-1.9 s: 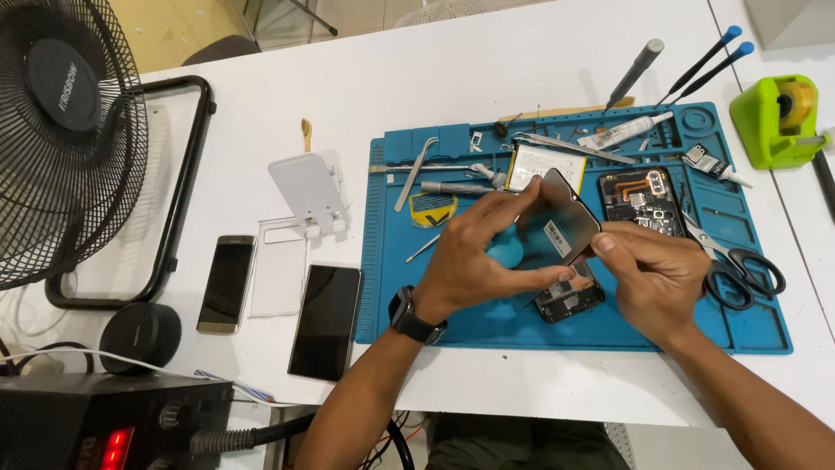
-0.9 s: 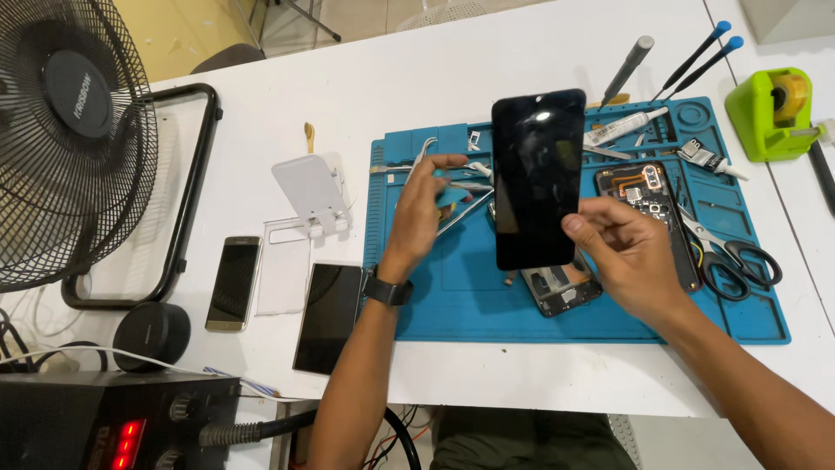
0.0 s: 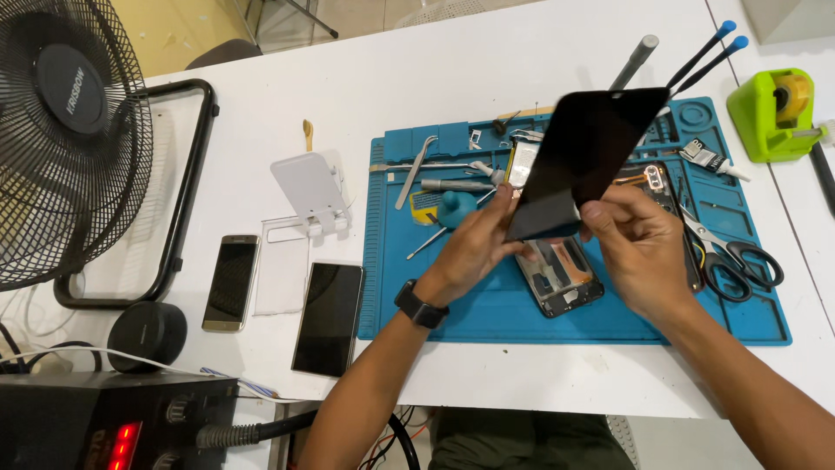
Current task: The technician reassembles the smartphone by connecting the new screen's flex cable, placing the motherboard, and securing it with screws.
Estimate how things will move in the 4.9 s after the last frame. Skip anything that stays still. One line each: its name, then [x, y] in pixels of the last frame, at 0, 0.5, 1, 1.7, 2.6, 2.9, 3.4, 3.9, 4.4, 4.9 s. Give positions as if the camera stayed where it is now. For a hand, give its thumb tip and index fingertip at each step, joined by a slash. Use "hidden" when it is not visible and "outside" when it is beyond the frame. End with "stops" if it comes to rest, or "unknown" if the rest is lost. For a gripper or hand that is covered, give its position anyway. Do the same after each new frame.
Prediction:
black phone screen panel: [583, 159] [534, 173] [512, 188] [457, 182] [525, 215] [528, 217] [526, 215] [468, 179] [429, 172] [450, 178]
phone midframe chassis: [551, 258] [551, 258] [551, 258] [522, 247] [630, 175] [628, 174] [608, 180] [591, 189] [599, 183] [614, 176]
left hand: [505, 190]/[551, 191] [524, 204]/[539, 191] [546, 224]/[493, 158] [459, 178]/[468, 148] [542, 234]/[515, 163] [544, 238]/[523, 165] [543, 232]/[516, 165] [473, 174]/[453, 146] [422, 168]/[403, 152] [451, 177]/[426, 150]
right hand: [588, 214]/[584, 199] [567, 211]/[563, 199] [544, 240]/[542, 215] [516, 269]/[538, 203] [651, 195]/[614, 143] [638, 197]/[615, 153] [608, 211]/[605, 166] [586, 214]/[599, 170] [591, 206]/[596, 167] [604, 202]/[607, 162]

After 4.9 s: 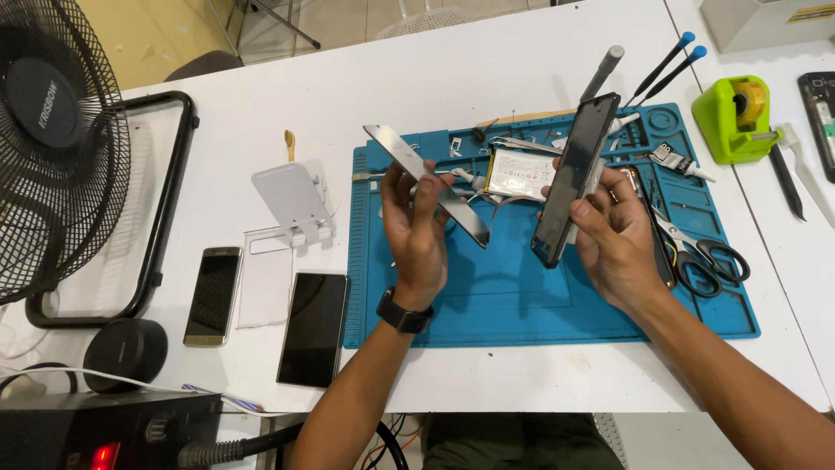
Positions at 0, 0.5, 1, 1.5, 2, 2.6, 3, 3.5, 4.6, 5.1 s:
black phone screen panel: [428, 185] [457, 193] [484, 196] [512, 207] [521, 212] [523, 211] [518, 210] hidden hidden hidden
phone midframe chassis: [575, 180] [570, 183] [556, 191] [538, 205] [532, 212] [533, 211] [526, 210] [518, 218] [493, 271] [491, 272]
motherboard with copper shield: hidden hidden hidden hidden hidden hidden hidden [523, 172] [533, 267] [533, 268]
left hand: [428, 184]/[404, 158] [465, 196]/[447, 151] [495, 207]/[471, 158] [523, 221]/[497, 163] [534, 233]/[510, 176] [536, 228]/[523, 177] [521, 222]/[522, 176] [486, 207]/[500, 184] [498, 285]/[502, 223] [457, 204]/[454, 194]
right hand: [576, 205]/[578, 166] [571, 208]/[575, 170] [553, 215]/[553, 191] [530, 235]/[543, 185] [525, 247]/[536, 184] [528, 252]/[538, 180] [515, 258]/[535, 176] [541, 218]/[538, 199] [547, 215]/[550, 198] [543, 223]/[529, 216]

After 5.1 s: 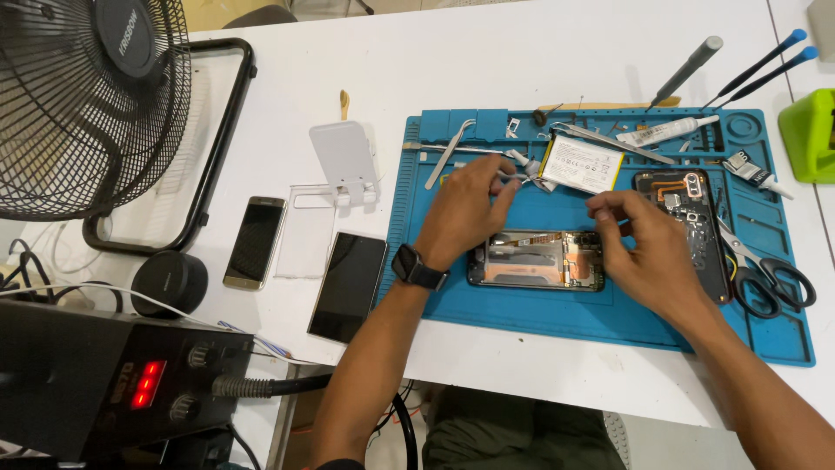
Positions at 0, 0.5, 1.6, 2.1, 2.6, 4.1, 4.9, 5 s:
grey precision screwdriver: [500, 170] [504, 171] [572, 169] [569, 198] [569, 242] [579, 246] [576, 234] [565, 220]
left hand: [516, 184]/[513, 174] [506, 176]/[494, 160] [571, 164]/[572, 133] [582, 230]/[568, 156] [574, 272]/[576, 211] [579, 255]/[589, 231] [581, 265]/[583, 208] [576, 251]/[566, 190]
right hand: [603, 215]/[589, 206] [602, 215]/[585, 207] [593, 212]/[589, 175] [590, 276]/[580, 217] [583, 295]/[579, 223] stops

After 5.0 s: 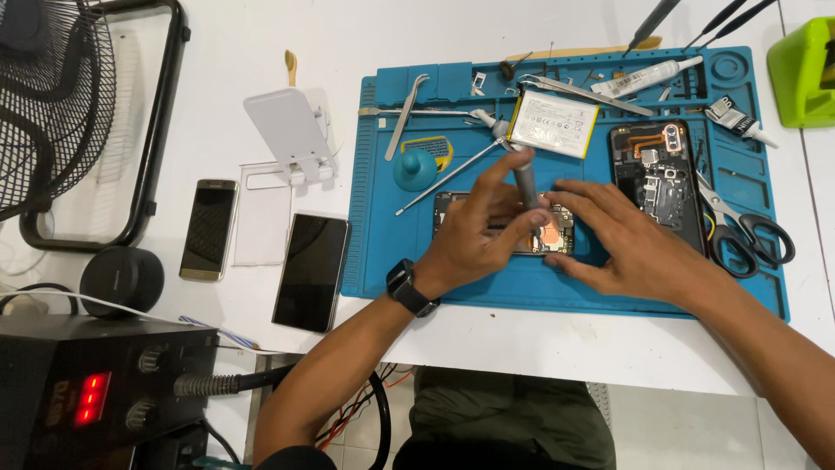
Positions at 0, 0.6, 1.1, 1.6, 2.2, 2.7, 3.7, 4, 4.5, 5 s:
grey precision screwdriver: [527, 189] [466, 158] [479, 171] [497, 182] [498, 179] [488, 171] [471, 166] [466, 165] [466, 174] [465, 197]
left hand: [541, 223]/[528, 154] [499, 177]/[457, 118] [522, 196]/[493, 129] [535, 213]/[514, 145] [533, 209]/[508, 144] [523, 199]/[494, 134] [503, 181]/[468, 135] [500, 179]/[467, 139] [498, 179]/[467, 147] [495, 206]/[488, 196]
right hand: [553, 264]/[546, 196] [552, 260]/[531, 243] [537, 261]/[533, 248] [551, 252]/[548, 245] [551, 253]/[549, 246] [546, 250]/[543, 236] [548, 265]/[548, 189] [547, 265]/[547, 189] [548, 263]/[539, 190] [549, 263]/[540, 193]

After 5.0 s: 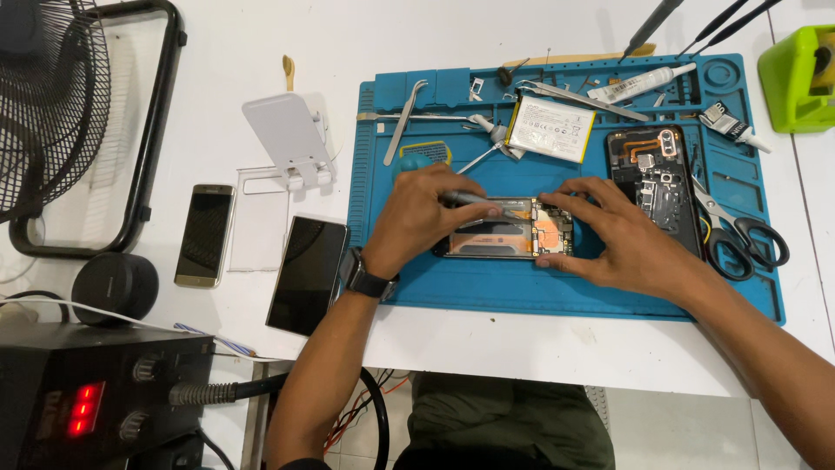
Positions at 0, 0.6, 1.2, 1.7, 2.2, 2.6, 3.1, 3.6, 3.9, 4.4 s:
phone midframe chassis: [502, 228] [502, 228] [502, 228] [502, 228] [502, 228] [511, 222] [523, 214] stops
grey precision screwdriver: [472, 201] [484, 211] [485, 181] [466, 180] stops
thin metal pry tool: [470, 166] [470, 166] [477, 162] [481, 159] [616, 200] [710, 147] [672, 155] [645, 180] [645, 167] [651, 166]
motherboard with copper shield: [552, 230] [552, 230] [552, 230] [552, 230] [552, 230] [555, 220] [559, 201] stops
left hand: [494, 210]/[487, 200] [490, 222]/[481, 216] [477, 186]/[497, 166] [473, 166]/[464, 168] [559, 183]/[564, 176] [534, 264]/[526, 190] [549, 256]/[525, 169] [552, 254]/[523, 162] [555, 255]/[525, 154] [552, 256]/[530, 162]
right hand: [548, 267]/[539, 197] [548, 266]/[539, 196] [544, 267]/[538, 198] [546, 268]/[541, 198] [621, 212]/[614, 179] [709, 128]/[724, 133] [659, 143]/[683, 140] [620, 178]/[658, 179] [631, 155]/[667, 155] [637, 159]/[658, 148]

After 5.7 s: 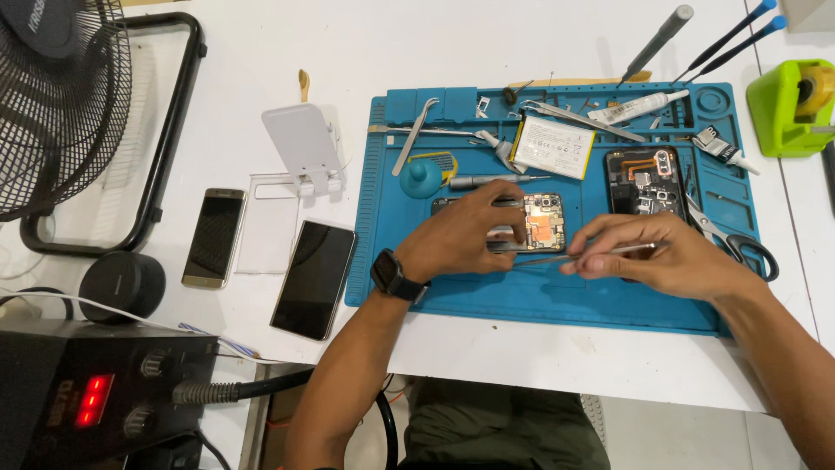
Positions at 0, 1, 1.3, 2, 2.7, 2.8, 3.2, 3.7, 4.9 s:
thin metal pry tool: [590, 255] [533, 301] stops
left hand: [505, 256]/[517, 244] [509, 260]/[505, 253] [511, 261]/[540, 242] [508, 260]/[516, 249] [508, 262]/[516, 241] [510, 263]/[516, 240] [523, 244]/[520, 233] [518, 248]/[525, 231] [515, 253]/[519, 229]
right hand: [591, 272]/[576, 272] [545, 272]/[525, 235] [547, 266]/[525, 235] [542, 262]/[526, 244] [540, 264]/[527, 233] [538, 261]/[526, 231] [545, 261]/[518, 221] [542, 264]/[517, 201] [537, 267]/[516, 210]

